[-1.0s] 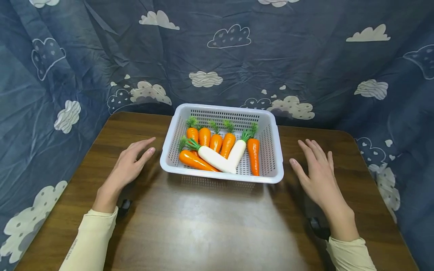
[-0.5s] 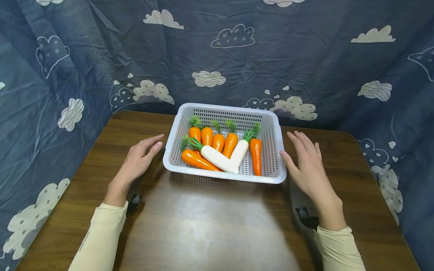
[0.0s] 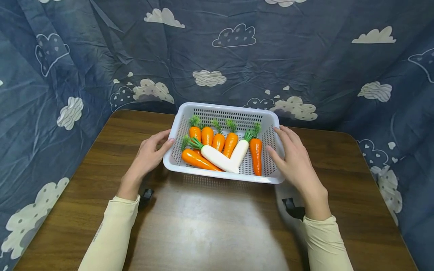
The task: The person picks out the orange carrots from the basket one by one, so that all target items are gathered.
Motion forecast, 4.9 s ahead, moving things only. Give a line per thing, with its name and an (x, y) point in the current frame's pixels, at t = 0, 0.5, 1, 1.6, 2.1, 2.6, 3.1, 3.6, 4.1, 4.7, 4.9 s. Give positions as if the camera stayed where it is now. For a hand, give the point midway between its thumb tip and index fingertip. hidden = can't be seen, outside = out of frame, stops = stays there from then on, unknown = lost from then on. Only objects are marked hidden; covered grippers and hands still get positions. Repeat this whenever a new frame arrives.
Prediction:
orange toy carrot: (256, 154) (256, 154) (256, 154) (253, 153) (252, 152) (251, 152) (252, 149) (251, 144) (249, 141) (250, 138) (253, 135)
right hand: (276, 138) (263, 141) (256, 142) (257, 146) (257, 151) (257, 150) (259, 150) (259, 150) (259, 148) (262, 142) (266, 140)

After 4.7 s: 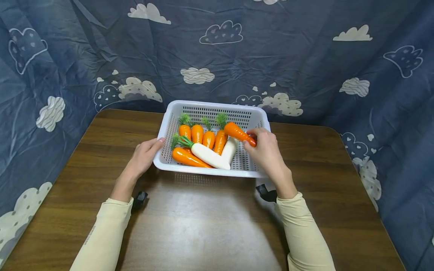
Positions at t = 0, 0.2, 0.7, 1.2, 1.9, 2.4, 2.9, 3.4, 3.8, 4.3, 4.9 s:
orange toy carrot: (239, 134) (243, 131) (254, 127) (271, 119) (289, 116) (294, 122) (291, 130) (286, 139) (285, 141) stops
right hand: (252, 138) (255, 136) (266, 129) (283, 122) (300, 119) (303, 125) (300, 133) (293, 143) (292, 147) (293, 146) (297, 143)

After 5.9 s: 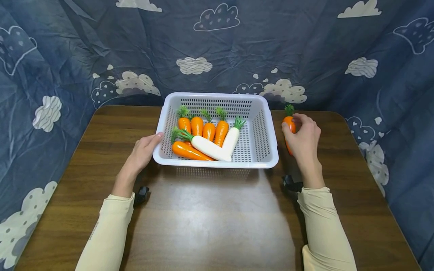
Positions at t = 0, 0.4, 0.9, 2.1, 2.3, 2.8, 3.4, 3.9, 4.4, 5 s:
white toy radish: (210, 148) (210, 148) (210, 148) (210, 148) (210, 148) hidden hidden (215, 143) (218, 137) (218, 137)
left hand: (171, 135) (171, 134) (169, 126) stops
right hand: (293, 120) (287, 119) (274, 120) (214, 127) (205, 133) (199, 143) (194, 151) (198, 153) (205, 154) (206, 154)

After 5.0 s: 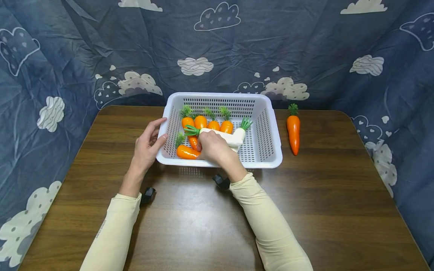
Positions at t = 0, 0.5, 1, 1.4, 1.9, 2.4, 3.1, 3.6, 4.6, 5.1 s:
orange toy carrot: (193, 154) (192, 147) (196, 139) (201, 135) (214, 126) (236, 123) (285, 113) (310, 115) (314, 129) (318, 128)
white toy radish: (221, 137) (218, 142) (215, 149) (212, 155) stops
right hand: (209, 155) (206, 151) (211, 143) (215, 140) (225, 131) (245, 127) (293, 117) (317, 117) (320, 130) (324, 128)

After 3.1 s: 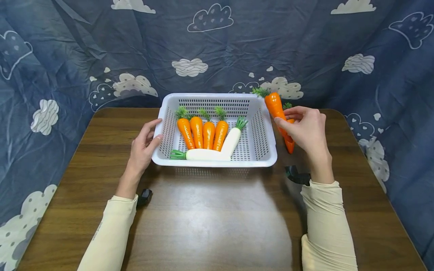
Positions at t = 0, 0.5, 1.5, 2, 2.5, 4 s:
orange toy carrot: (278, 112) (303, 114) (308, 127) (311, 126) (305, 131) (302, 132)
right hand: (286, 116) (310, 116) (314, 128) (317, 127) (311, 132) (304, 113)

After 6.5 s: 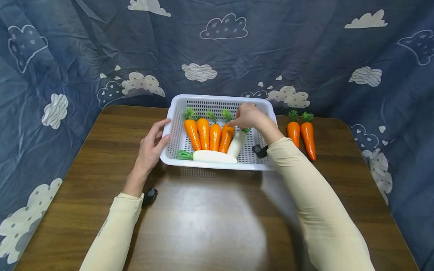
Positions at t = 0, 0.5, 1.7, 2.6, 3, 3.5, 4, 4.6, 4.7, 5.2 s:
orange toy carrot: (227, 138) (226, 138) (225, 136) (238, 117) (251, 116) (261, 117) (270, 118) (308, 117) (316, 118) (333, 125)
right hand: (240, 126) (236, 130) (233, 128) (247, 105) (260, 104) (269, 107) (278, 110) (316, 108) (323, 108) (339, 113)

